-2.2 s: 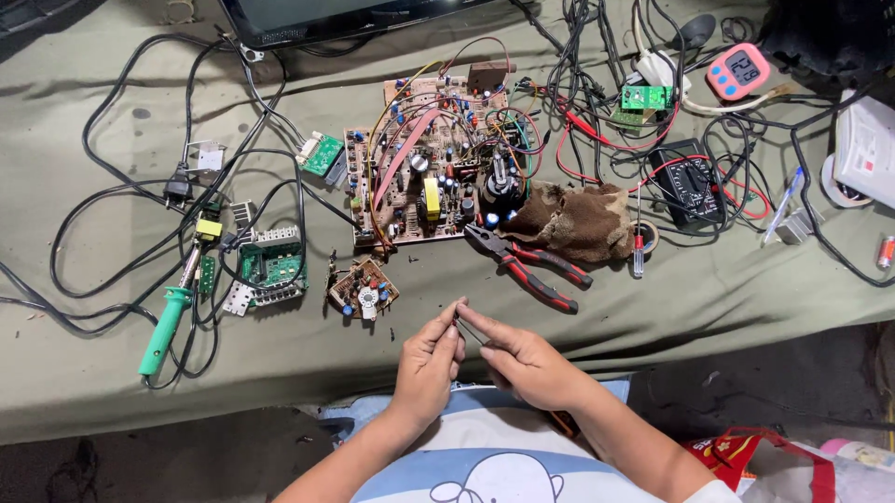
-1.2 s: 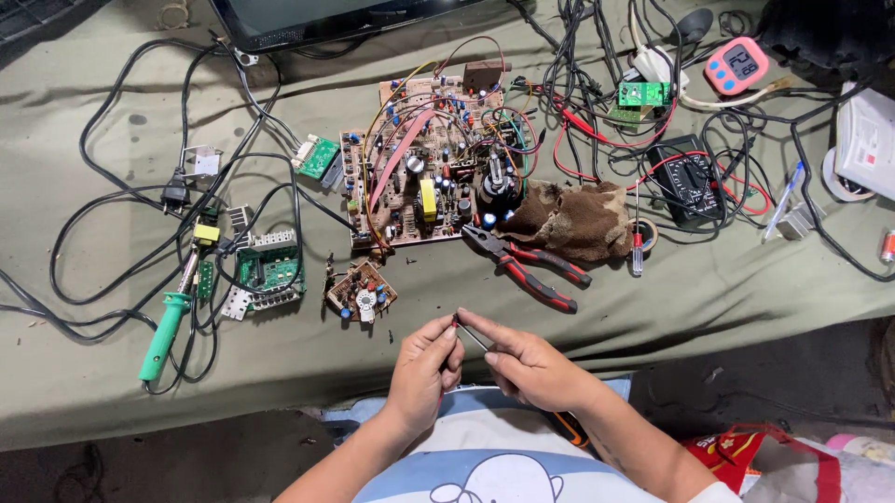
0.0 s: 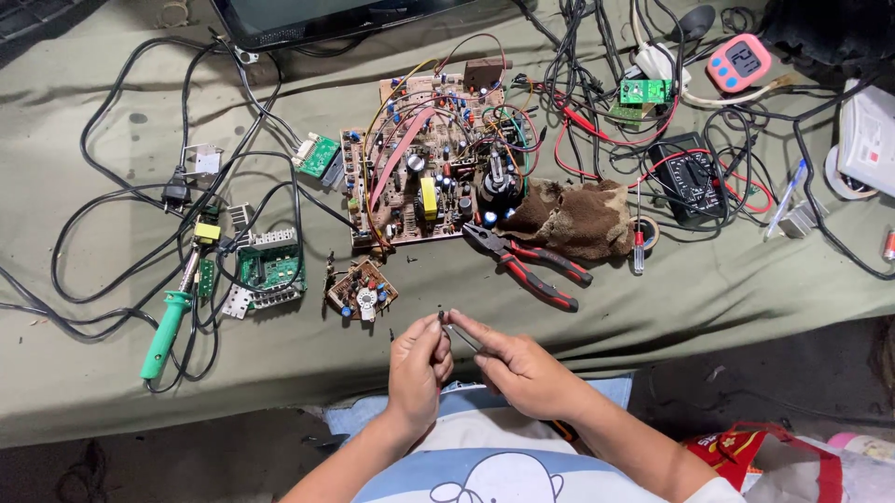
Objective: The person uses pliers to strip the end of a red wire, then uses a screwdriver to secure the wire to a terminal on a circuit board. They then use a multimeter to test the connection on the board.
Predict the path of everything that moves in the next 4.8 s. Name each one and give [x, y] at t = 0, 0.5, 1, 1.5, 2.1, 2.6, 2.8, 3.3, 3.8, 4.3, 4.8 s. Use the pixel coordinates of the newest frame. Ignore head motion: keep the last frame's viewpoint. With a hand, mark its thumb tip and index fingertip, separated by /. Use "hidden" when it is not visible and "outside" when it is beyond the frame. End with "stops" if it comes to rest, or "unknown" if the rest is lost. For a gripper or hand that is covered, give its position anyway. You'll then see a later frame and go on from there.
orange and black screwdriver: [520, 388] [525, 386] [512, 377] [544, 361] [497, 370] [498, 372] [500, 373] [540, 360] [503, 375] [476, 334] [476, 334]
red wire with black suction cup: hidden hidden hidden hidden hidden hidden hidden [349, 430] [380, 401] [408, 374] [437, 373]
left hand: [438, 324]/[450, 326] [445, 326]/[454, 308] [444, 316]/[451, 300] [434, 314]/[441, 305] [430, 309]/[446, 295] [435, 311]/[446, 288] [438, 316]/[445, 290] [468, 339]/[480, 318] [429, 308]/[445, 299] [398, 308]/[416, 297] [448, 317]/[466, 314]
right hand: [481, 359]/[451, 314] [485, 351]/[456, 302] [478, 343]/[454, 295] [521, 301]/[521, 249] [467, 345]/[442, 302] [469, 346]/[444, 300] [468, 345]/[447, 298] [518, 298]/[516, 246] [473, 348]/[451, 313] [487, 273]/[483, 245] [507, 302]/[531, 250]

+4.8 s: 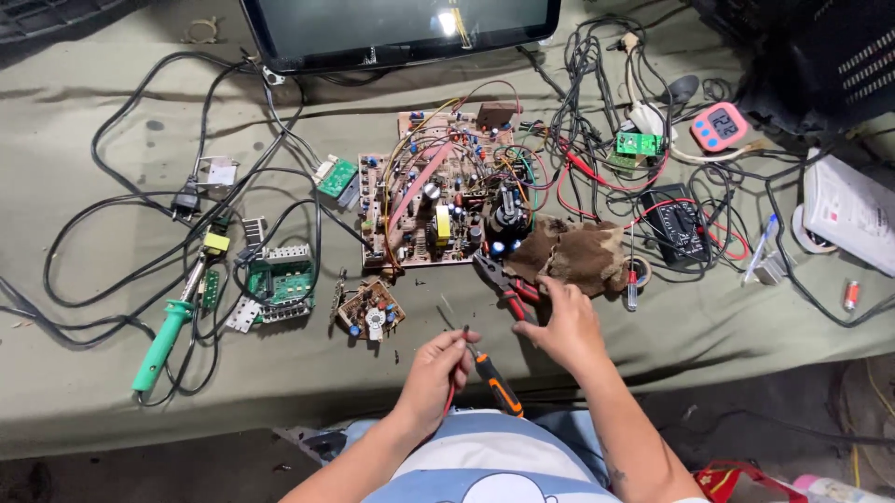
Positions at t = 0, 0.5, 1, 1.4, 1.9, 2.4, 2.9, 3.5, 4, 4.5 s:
red and black pliers: [516, 293] [541, 328] [574, 331] [543, 324] [499, 276] [557, 308] [500, 347] [504, 313] [498, 383] [498, 392]
red wire with black suction cup: [450, 395] [450, 392] [449, 389] [448, 387] [426, 398] [421, 396] hidden hidden hidden [331, 441]
left hand: [463, 340]/[480, 339] [457, 324]/[469, 320] [517, 332]/[504, 347] [462, 315]/[471, 320] [433, 325]/[443, 328] [428, 323]/[442, 320] [406, 324]/[421, 312] [418, 340]/[428, 322] [443, 346]/[461, 330] [455, 356]/[475, 348]
right hand: [516, 329]/[540, 280] [543, 351]/[542, 338] [577, 347]/[545, 320] [537, 332]/[524, 331] [480, 282]/[477, 289] [554, 347]/[534, 323] [503, 373]/[494, 366] [510, 350]/[481, 322] [515, 424]/[483, 414] [528, 437]/[492, 430]

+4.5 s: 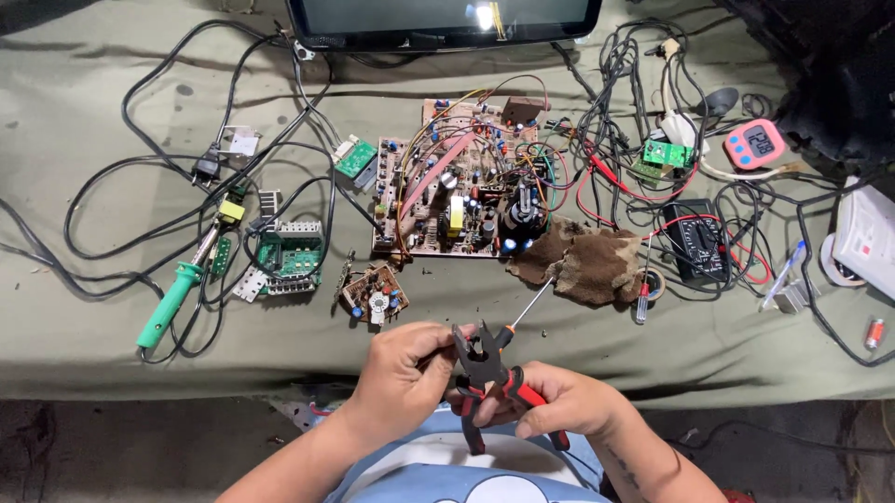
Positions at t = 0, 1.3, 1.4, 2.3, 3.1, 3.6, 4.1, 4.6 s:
red and black pliers: [494, 386] [491, 394] [490, 394] [488, 387] [481, 392] [551, 394] [505, 390] [492, 371]
red wire with black suction cup: [322, 414] [327, 423] [325, 424] [325, 414] hidden hidden [439, 342] [449, 325]
left hand: [454, 345]/[475, 338] [443, 366]/[459, 371] [442, 366]/[455, 372] [446, 352]/[470, 344] [445, 355]/[459, 350] [377, 361]/[387, 358] [437, 347]/[446, 347] [447, 334]/[461, 318]
right hand: [520, 434]/[484, 423] [520, 437]/[478, 432] [518, 435]/[478, 432] [507, 434]/[477, 426] [481, 425]/[458, 423] [544, 426]/[522, 418] [508, 412]/[510, 421] [492, 400]/[487, 407]

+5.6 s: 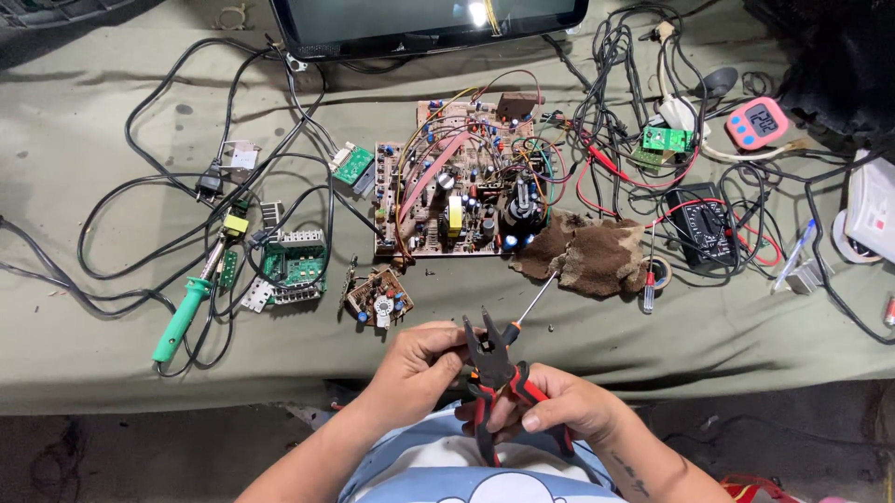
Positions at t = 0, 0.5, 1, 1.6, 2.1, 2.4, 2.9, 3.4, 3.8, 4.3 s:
red and black pliers: [503, 386] [497, 393] [492, 391] [494, 394] [485, 416] [490, 425] [511, 438] [523, 442] [593, 380] [511, 375]
red wire with black suction cup: hidden hidden hidden [338, 379] [333, 381] [321, 381] [330, 382] [359, 369] [381, 360] [334, 437]
left hand: [460, 351]/[487, 343] [461, 367]/[461, 381] [464, 363]/[460, 371] [472, 368]/[464, 374] [454, 393]/[463, 391] [437, 413]/[436, 423] [446, 441]/[471, 434] [449, 454]/[473, 451] [375, 370]/[396, 360] [432, 358]/[447, 335]
right hand: [529, 428]/[492, 426] [521, 426]/[490, 439] [509, 422]/[497, 439] [512, 424]/[497, 440] [488, 450]/[476, 457] [504, 457]/[488, 458] [534, 464]/[527, 456] [563, 453]/[574, 448] [591, 409]/[563, 396] [516, 410]/[497, 403]

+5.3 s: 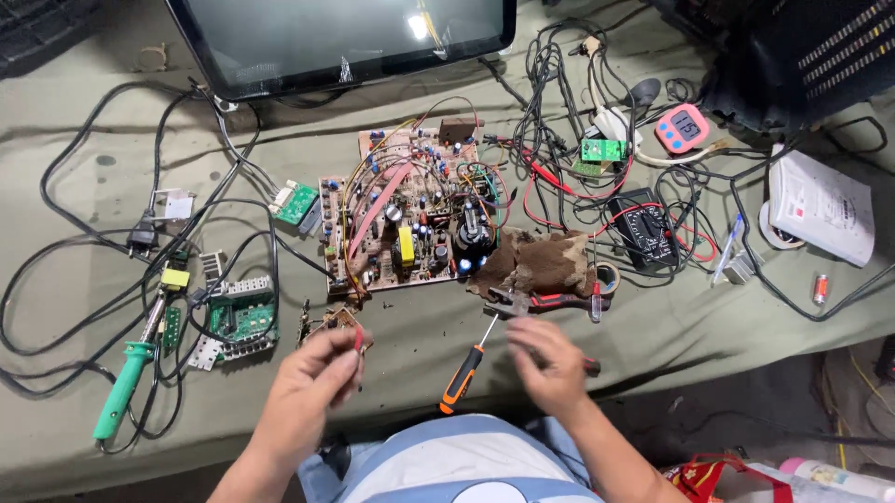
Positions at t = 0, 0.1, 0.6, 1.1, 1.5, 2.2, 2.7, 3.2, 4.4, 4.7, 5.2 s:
red wire with black suction cup: [358, 349] [350, 335] [377, 341] [403, 347] [472, 406] [502, 452] [517, 315] [551, 109] [606, 183] [600, 168] [548, 136]
roll of black electrical tape: [604, 278] [604, 278] [604, 278] [604, 278] [604, 278] [604, 278] [604, 278] [604, 278] [603, 273] [606, 276] [633, 265]
small red and clear screwdriver: [596, 291] [596, 291] [596, 291] [596, 291] [596, 291] [596, 291] [596, 291] [596, 291] [596, 291] [596, 291] [623, 290]
left hand: [353, 359]/[370, 341] [360, 347]/[369, 315] [391, 360]/[417, 358] [339, 350]/[339, 345] [381, 455]/[398, 429] [407, 468]/[414, 451] [418, 350]/[411, 354] [488, 217]/[491, 212] [487, 215]/[490, 206] [487, 215]/[490, 207] [482, 221]/[484, 211]
right hand: [513, 345]/[506, 337] [463, 388]/[461, 368] [426, 475]/[416, 427] [479, 402]/[472, 410] [539, 429]/[528, 411] [555, 493]/[550, 484] [664, 432]/[659, 404] [625, 335]/[621, 325] [602, 278]/[613, 263] [600, 276]/[609, 263] [636, 272]/[641, 251]

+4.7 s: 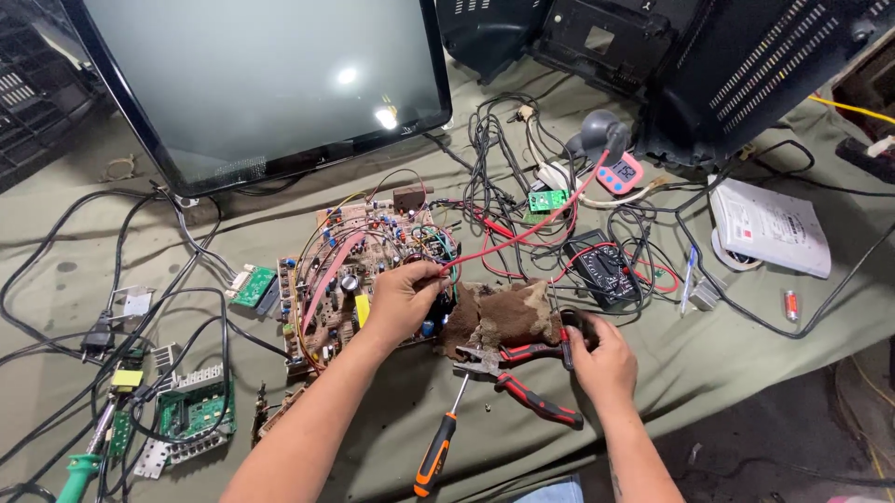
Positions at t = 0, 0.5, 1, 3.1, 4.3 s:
red wire with black suction cup: [545, 224] [487, 201] [364, 229] hidden outside
roll of black electrical tape: [578, 328] [603, 315] [579, 304] [476, 453] [465, 485]
small red and clear screwdriver: [565, 338] [590, 343] [440, 372] stops
left hand: [445, 282]/[446, 273] [435, 288]/[436, 278] [420, 323]/[418, 316] unknown
right hand: [572, 329]/[580, 315] [608, 320]/[609, 299] [584, 301]/[577, 281] [481, 438]/[457, 406] [464, 474]/[431, 411]

